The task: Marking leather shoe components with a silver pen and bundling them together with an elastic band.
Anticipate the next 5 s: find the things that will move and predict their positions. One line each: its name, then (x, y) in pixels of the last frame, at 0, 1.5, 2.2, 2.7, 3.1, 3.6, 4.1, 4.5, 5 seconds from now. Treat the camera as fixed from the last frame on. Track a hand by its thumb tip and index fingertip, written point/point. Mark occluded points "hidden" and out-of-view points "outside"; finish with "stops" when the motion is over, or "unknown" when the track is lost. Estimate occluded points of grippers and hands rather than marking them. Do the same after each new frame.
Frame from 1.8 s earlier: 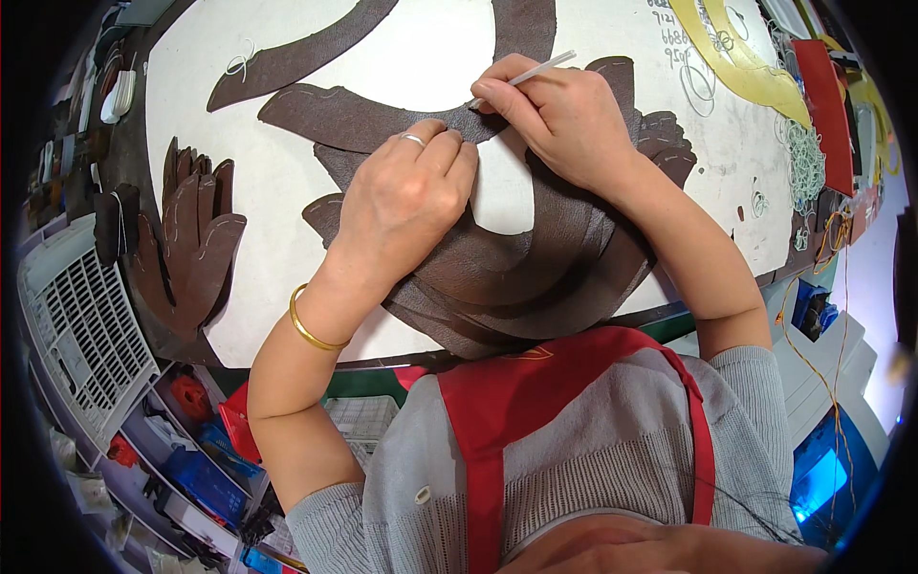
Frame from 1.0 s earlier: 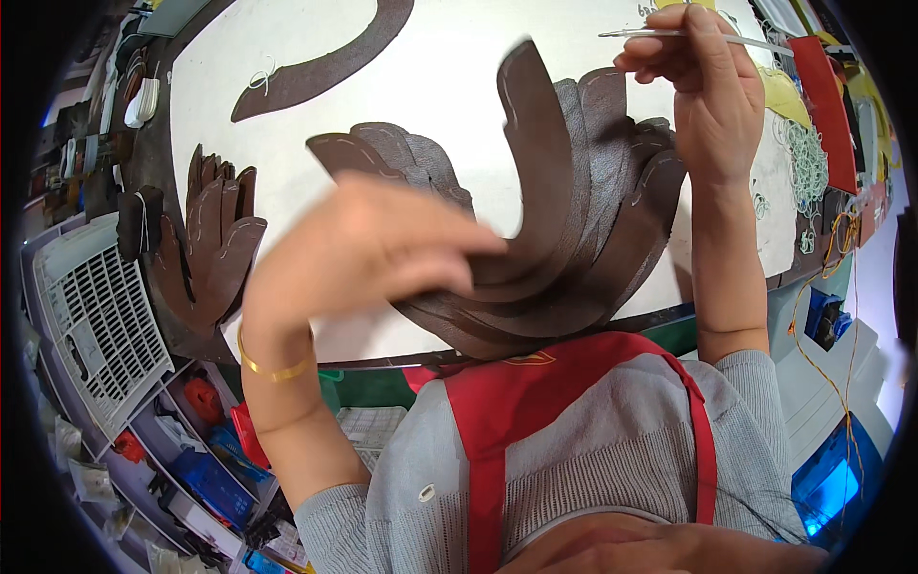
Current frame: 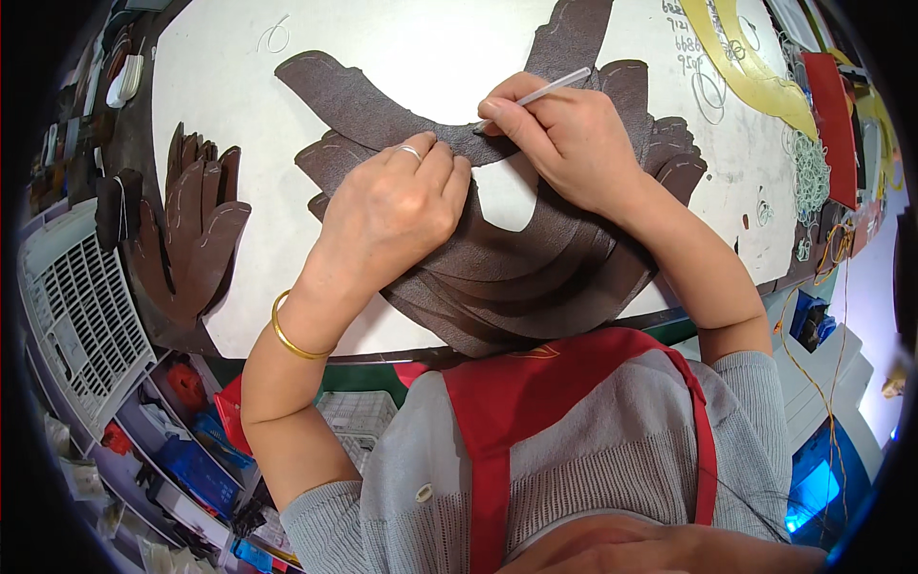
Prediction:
silver marking pen: (534, 96) (469, 177) (498, 208) (522, 228) (532, 245) (451, 285) (363, 158) (185, 98) (165, 168)
curved brown leather piece: (459, 141) (491, 259) hidden hidden hidden hidden hidden hidden hidden
large stack of curved brown leather pieces: (514, 287) (509, 283) (553, 291) (581, 295) (576, 306) (440, 358) hidden (164, 259) (171, 276)
left hand: (436, 181)/(447, 165) (424, 358)/(420, 319) (470, 281)/(478, 264) (502, 245)/(494, 236) (489, 259)/(487, 234) (378, 320)/(346, 272) (75, 387)/(56, 381) (249, 258)/(170, 250) (256, 264)/(184, 246)
right hand: (489, 109)/(497, 115) (472, 199)/(503, 174) (495, 262)/(519, 210) (511, 280)/(535, 242) (545, 288)/(537, 240) (461, 321)/(435, 264) (352, 201)/(361, 188) (183, 134)/(195, 128) (173, 193)/(180, 154)

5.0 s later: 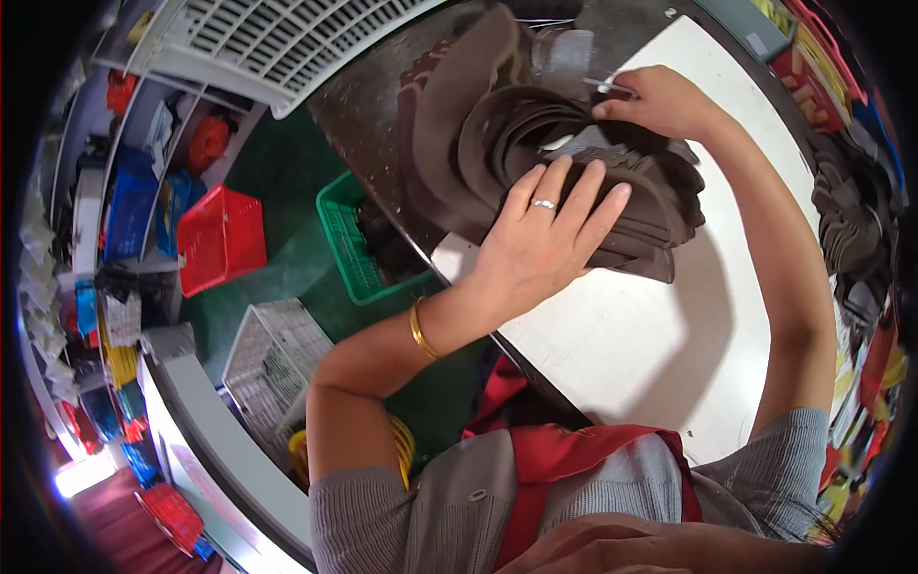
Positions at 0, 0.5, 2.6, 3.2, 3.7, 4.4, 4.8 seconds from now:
silver marking pen: (614, 88) (633, 99) (626, 243) (633, 244) (601, 171) (593, 194) (599, 186)
large stack of curved brown leather pieces: (538, 151) (550, 151) (566, 239) (567, 243) (561, 199) (553, 198) (554, 191)
small stack of curved brown leather pieces: (430, 172) (430, 172) (430, 172) (631, 149) hidden hidden hidden
left hand: (592, 266)/(617, 186) (583, 249)/(613, 180) (537, 261)/(567, 255) (542, 262)/(567, 260) (550, 259)/(591, 248) (550, 249)/(598, 242) (552, 244)/(593, 241)
right hand: (599, 110)/(623, 100) (634, 122)/(658, 125) (617, 211)/(619, 183) (619, 215)/(626, 190) (591, 206)/(619, 193) (566, 222)/(606, 223) (574, 220)/(577, 244)

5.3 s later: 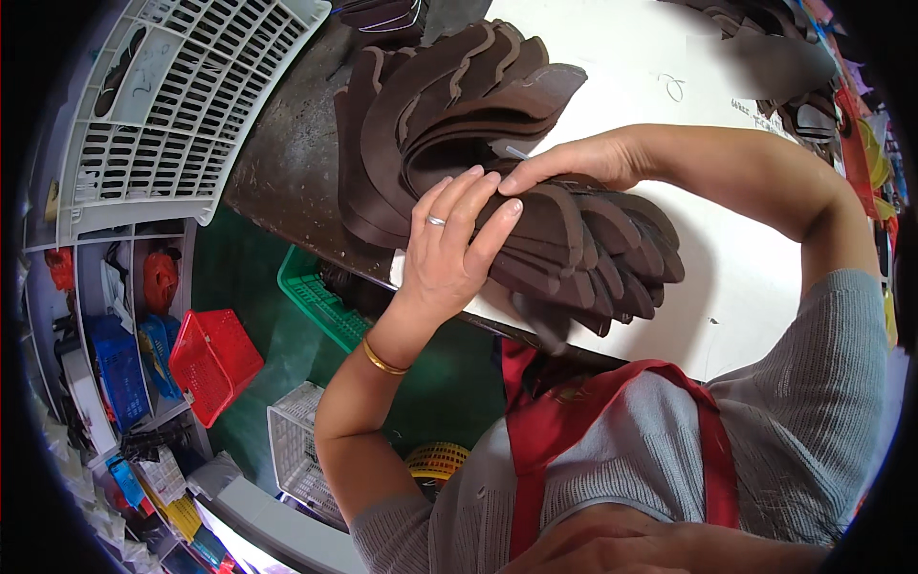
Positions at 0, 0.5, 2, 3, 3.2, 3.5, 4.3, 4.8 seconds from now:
silver marking pen: (514, 152) hidden (783, 232) (828, 232) (828, 232) (828, 232) hidden hidden
large stack of curved brown leather pieces: (466, 165) (629, 177) (701, 319) (707, 327) (716, 333) (727, 331) (717, 357) (738, 363)
white elastic band: hidden hidden (806, 273) (812, 302) (743, 324) (743, 316) (738, 326) (738, 356)
left hand: (495, 220)/(519, 200) (585, 235)/(566, 118) (707, 282)/(693, 249) (714, 284)/(698, 262) (715, 288)/(697, 264) (736, 307)/(720, 261) (734, 329)/(720, 283) (754, 340)/(739, 295)
right hand: (500, 185)/(506, 207) (677, 197)/(595, 247) (783, 239)/(787, 222) (816, 301)/(803, 284) (747, 339)/(741, 327) (753, 326)/(723, 320) (748, 334)/(712, 318) (755, 376)/(725, 323)

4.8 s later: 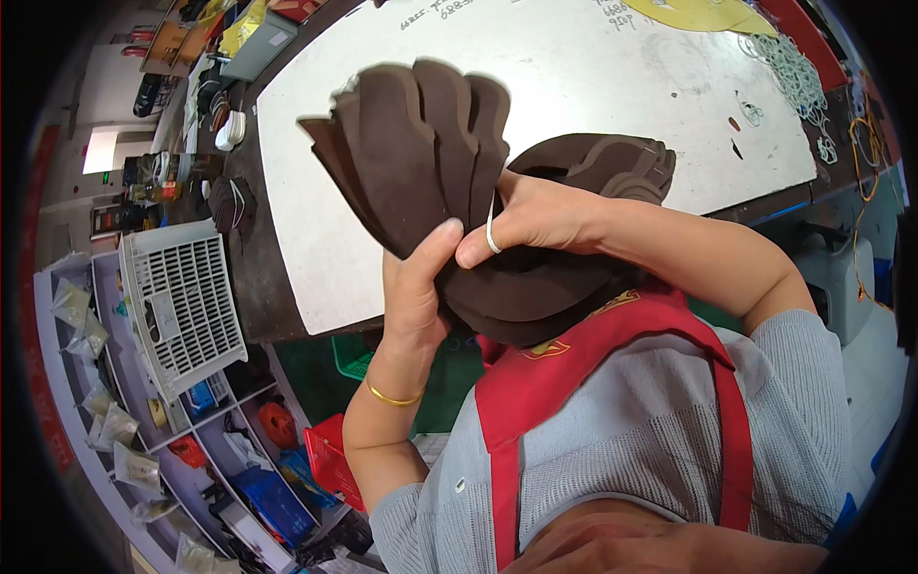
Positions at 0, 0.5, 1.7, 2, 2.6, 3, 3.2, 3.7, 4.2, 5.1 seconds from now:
large stack of curved brown leather pieces: (495, 237) (552, 292) (560, 373) (549, 368) (535, 321) (528, 362) (524, 367) (525, 314) (538, 289) (498, 277)
white elastic band: (491, 230) (554, 264) (572, 345) (575, 342) (579, 364) (505, 340) (503, 319) (495, 420) (537, 345) (498, 280)
left hand: (440, 217)/(444, 183) (494, 268)/(550, 264) (514, 399)/(525, 373) (545, 350)/(549, 334) (529, 434)/(516, 431) (440, 308)/(449, 307) (413, 290)/(422, 284) (430, 485)/(466, 486) (474, 427)/(479, 418) (516, 350)/(491, 256)
right hand: (452, 251)/(454, 215) (533, 314)/(520, 303) (554, 414)/(526, 369) (569, 409)/(549, 364) (570, 402)/(543, 357) (558, 408)/(512, 334) (569, 408)/(513, 349) (559, 360)/(521, 279) (559, 271)/(541, 252) (471, 240)/(470, 199)

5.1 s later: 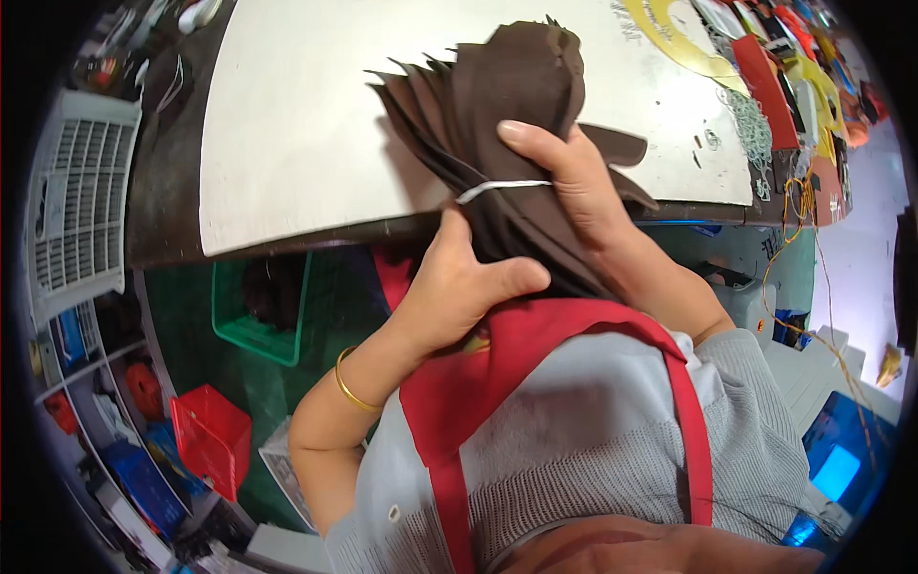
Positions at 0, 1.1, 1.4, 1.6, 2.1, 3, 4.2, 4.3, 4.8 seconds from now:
silver marking pen: hidden hidden hidden (507, 3) (500, 44) outside (466, 54) (469, 53) (582, 73)
large stack of curved brown leather pieces: (509, 179) (420, 125) (430, 131) (433, 134) (428, 130) (357, 164) (250, 301) (250, 301) hidden
white elastic band: (502, 187) (369, 93) (376, 78) (374, 83) (381, 73) (283, 146) hidden hidden hidden
left hand: (533, 254)/(483, 171) (354, 105)/(372, 111) (360, 92)/(376, 101) (364, 95)/(376, 103) (373, 86)/(390, 96) (252, 208)/(261, 192) (260, 349)/(262, 346) (291, 326)/(290, 317) (731, 357)/(762, 289)
right hand: (509, 124)/(495, 99) outside outside outside/(513, 4) (490, 35)/(480, 54) outside (466, 23)/(465, 42) (469, 23)/(468, 42) (592, 45)/(572, 58)

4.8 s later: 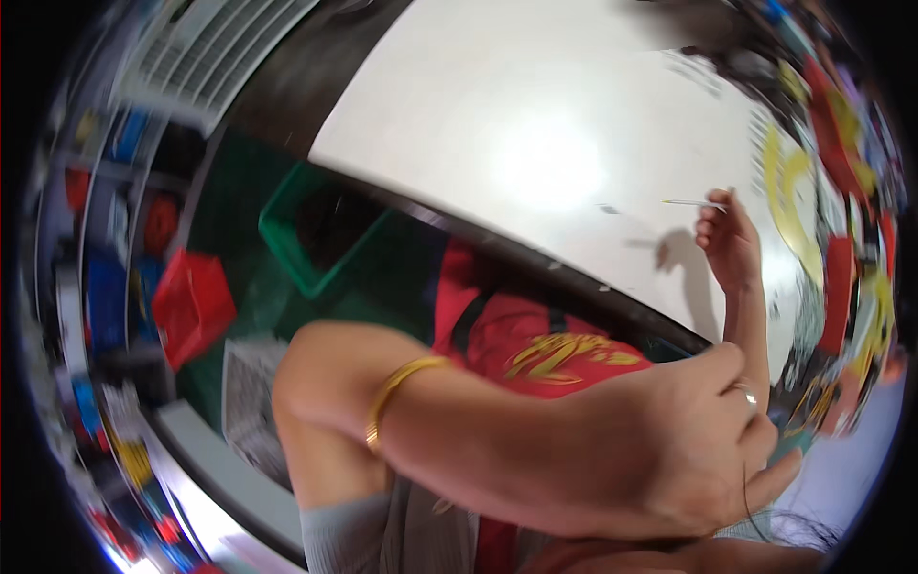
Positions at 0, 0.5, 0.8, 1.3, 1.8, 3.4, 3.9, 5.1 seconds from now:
silver marking pen: (699, 204) (733, 250) (729, 275) (740, 263) (740, 236) (738, 204) (678, 218) hidden
banded bundle of dark brown leather pieces: hidden (805, 98) (689, 18) outside (688, 142) (688, 157) (710, 159) (667, 163)
left hand: (715, 475)/(758, 434) (731, 230)/(745, 212) (689, 15)/(672, 3) outside (667, 151)/(641, 83) (666, 273)/(683, 257) (643, 180)/(711, 134) (593, 153)/(631, 159)
right hand: (718, 185)/(697, 188) (747, 218)/(731, 238) (735, 233)/(717, 241) (742, 235)/(730, 242) (739, 240)/(712, 243) (717, 202)/(727, 182) (672, 215)/(676, 205) (760, 143)/(758, 149)

